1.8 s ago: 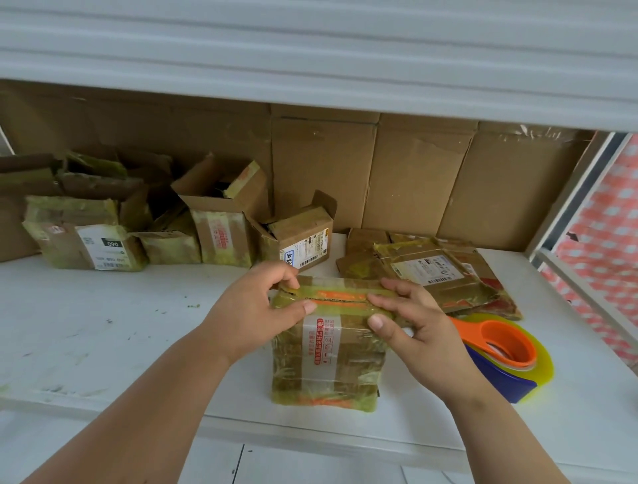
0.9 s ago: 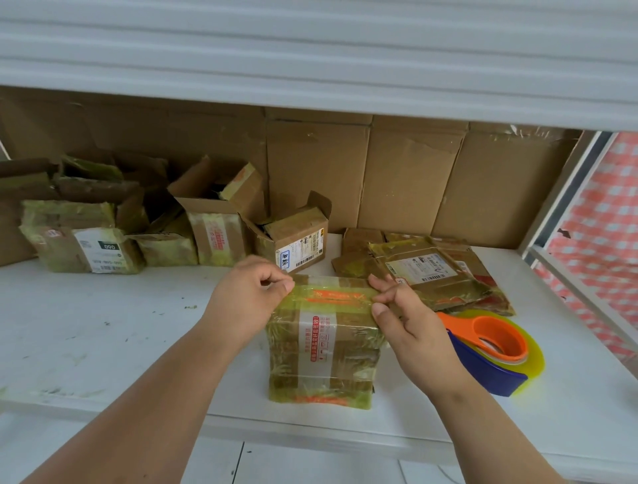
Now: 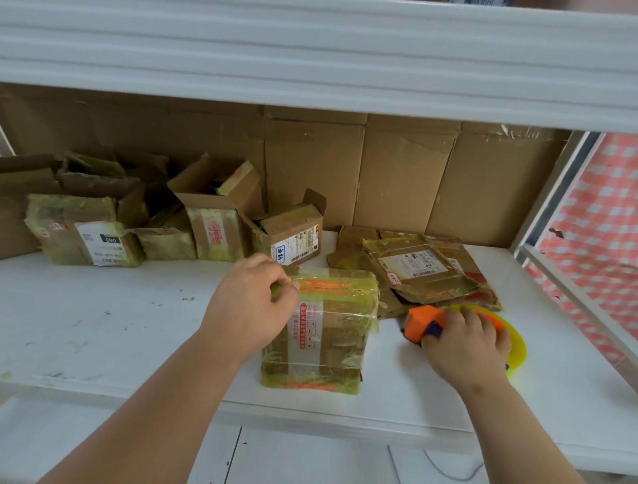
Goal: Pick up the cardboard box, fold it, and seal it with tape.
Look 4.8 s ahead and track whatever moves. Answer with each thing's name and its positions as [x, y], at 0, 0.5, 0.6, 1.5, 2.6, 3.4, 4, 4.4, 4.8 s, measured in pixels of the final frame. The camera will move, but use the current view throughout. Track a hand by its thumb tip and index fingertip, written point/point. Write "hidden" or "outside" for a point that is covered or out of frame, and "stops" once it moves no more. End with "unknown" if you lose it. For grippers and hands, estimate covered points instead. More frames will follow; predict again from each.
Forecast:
orange and blue tape dispenser: [465, 336] [447, 326] [444, 314] [373, 284] [359, 285] [359, 277] [374, 263] [395, 247] [397, 254]
left hand: [294, 278]/[288, 286] [286, 278]/[291, 289] [289, 274]/[297, 283] [305, 237]/[319, 268] [301, 269]/[305, 269] [282, 252]/[289, 255] [266, 243]/[273, 247] [281, 212]/[290, 216] [283, 201]/[289, 210]
right hand: [429, 333]/[440, 325] [451, 337]/[456, 331] [447, 325]/[453, 312] [385, 300]/[374, 260] [369, 300]/[362, 258] [367, 281]/[364, 265] [387, 254]/[377, 254] [404, 223]/[404, 241] [394, 245]/[402, 247]

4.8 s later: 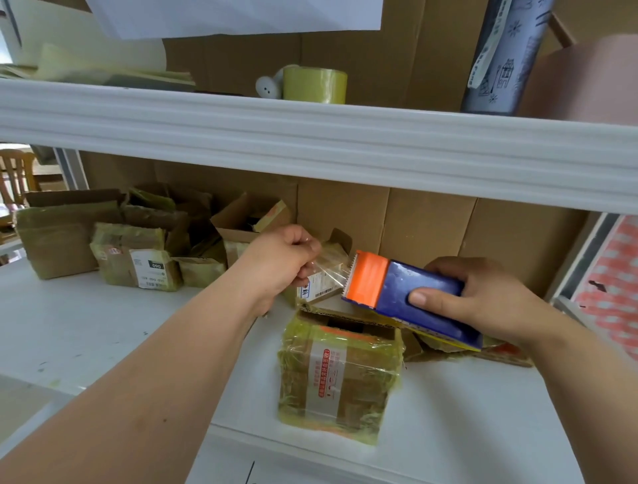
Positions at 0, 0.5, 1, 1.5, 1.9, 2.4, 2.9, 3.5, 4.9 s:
orange and blue tape dispenser: [416, 302] [444, 330] [439, 342] [436, 346] [437, 349] [440, 355] [476, 362] [500, 373] [473, 386]
left hand: [312, 244]/[317, 252] [272, 279]/[278, 282] [266, 320]/[271, 325] [285, 344]/[281, 357] [307, 288]/[304, 268] [359, 388]/[349, 300] [353, 383]/[341, 298] [356, 378]/[352, 303] [357, 376]/[350, 301]
right hand: [413, 294]/[422, 294] [421, 308]/[436, 322] [411, 313]/[423, 327] [414, 318]/[425, 331] [418, 325]/[425, 336] [419, 338]/[438, 351] [451, 335]/[462, 349] [478, 358]/[485, 366] [409, 343]/[437, 352]

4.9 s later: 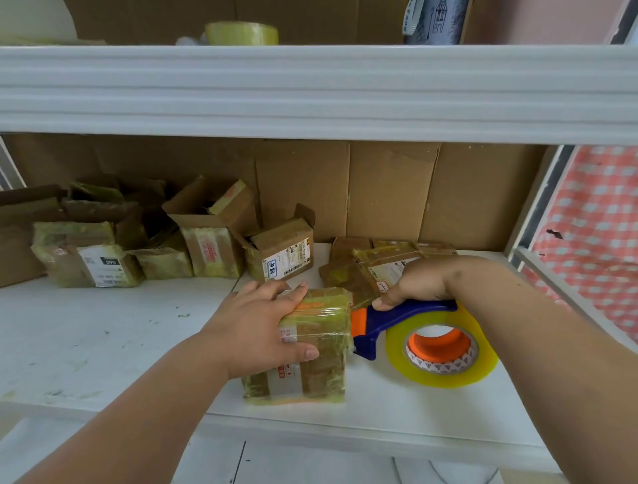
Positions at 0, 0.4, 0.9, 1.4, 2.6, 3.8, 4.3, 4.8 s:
small taped cardboard box with orange stripe: [299, 344] [295, 347] [281, 354] [275, 361] [257, 348] [271, 345] [264, 350] [261, 362]
orange and blue tape dispenser: [427, 337] [413, 332] [418, 345] [431, 364] [431, 364] [417, 353] [396, 346] [380, 354]
left hand: [319, 344]/[308, 273] [314, 344]/[302, 271] [297, 355]/[287, 279] [295, 336]/[283, 282] [243, 292]/[237, 276] [298, 347]/[287, 282] [297, 310]/[288, 271] [343, 295]/[353, 290]
right hand: [369, 305]/[397, 311] [381, 306]/[416, 318] [406, 347]/[441, 358] [327, 322]/[348, 288] [286, 349]/[315, 300] [399, 363]/[420, 358] [400, 357]/[408, 352] [400, 379]/[395, 338]

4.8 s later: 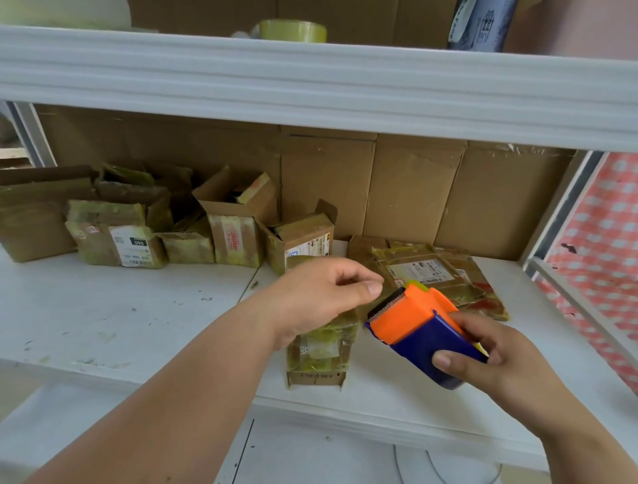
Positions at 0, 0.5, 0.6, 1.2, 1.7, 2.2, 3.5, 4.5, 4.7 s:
small taped cardboard box with orange stripe: [321, 339] [321, 339] [321, 339] [321, 339] [321, 339] [321, 339] [321, 339] [347, 309] [350, 311]
orange and blue tape dispenser: [427, 335] [444, 334] [449, 334] [447, 299] [464, 314] [460, 315] [416, 330] [442, 332] [436, 327]
left hand: [379, 284]/[387, 281] [392, 269]/[397, 296] [396, 283]/[393, 296] [352, 247]/[356, 261] [259, 264]/[263, 273] [260, 292]/[264, 301] [280, 291]/[280, 281] [335, 302]/[335, 274] [336, 303]/[335, 275]
right hand: [435, 364]/[427, 328] [450, 357]/[436, 330] [457, 352]/[444, 338] [444, 311]/[428, 298] [445, 304]/[445, 308] [431, 294]/[445, 313] [390, 319]/[415, 331] [420, 328]/[443, 331] [405, 325]/[439, 326]

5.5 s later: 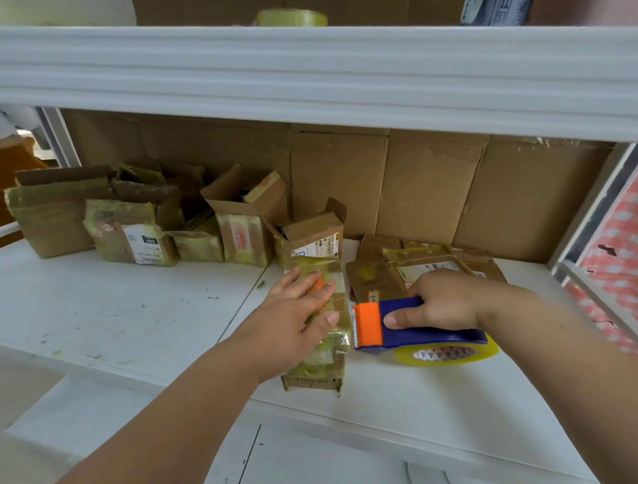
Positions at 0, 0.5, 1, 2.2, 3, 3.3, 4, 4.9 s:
orange and blue tape dispenser: [427, 332] [435, 362] [412, 349] [430, 353] stops
left hand: [336, 310]/[337, 277] [333, 310]/[335, 278] [310, 301]/[313, 254] [272, 312]/[289, 294] [293, 330]/[287, 291] [286, 324]/[301, 295] [319, 323]/[300, 309] [288, 327]/[295, 295]
right hand: [379, 316]/[410, 322] [383, 341]/[417, 335] [389, 367]/[412, 349] [361, 324]/[350, 299] [332, 345]/[339, 295] [352, 334]/[353, 295] [336, 326]/[350, 288] [334, 337]/[351, 293]

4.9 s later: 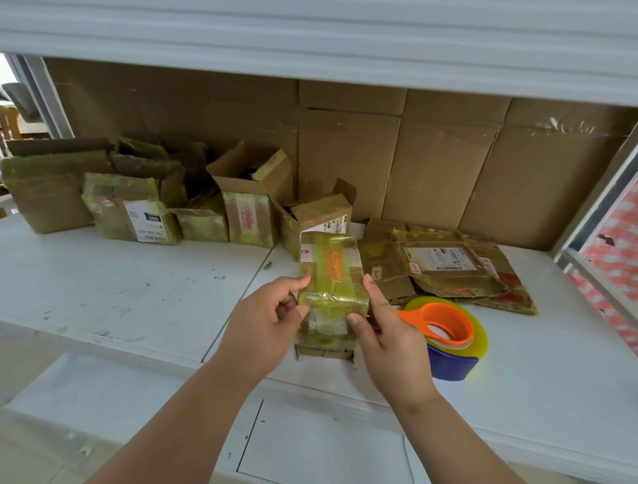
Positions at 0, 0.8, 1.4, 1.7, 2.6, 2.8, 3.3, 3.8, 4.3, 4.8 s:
small taped cardboard box with orange stripe: [331, 295] [321, 296] [293, 302] [318, 291] [319, 287] [322, 289] [325, 294] [340, 304] stops
orange and blue tape dispenser: [444, 335] [444, 335] [444, 335] [444, 335] [444, 335] [427, 330] [427, 332] [448, 334] [450, 343] [431, 315]
left hand: [304, 306]/[313, 275] [322, 314]/[301, 259] [251, 267]/[282, 244] [276, 259]/[302, 242] [335, 308]/[327, 244] [330, 303]/[328, 257] [337, 286]/[336, 253] [393, 280]/[399, 267] [398, 283]/[393, 295] [353, 246]/[360, 262]
right hand: [350, 318]/[369, 274] [363, 310]/[359, 272] [338, 304]/[358, 266] [325, 311]/[344, 265] [377, 313]/[387, 289] [396, 338]/[417, 328] [421, 353]/[438, 352] [451, 374]/[444, 336] [470, 375]/[450, 345] [439, 329]/[427, 310]

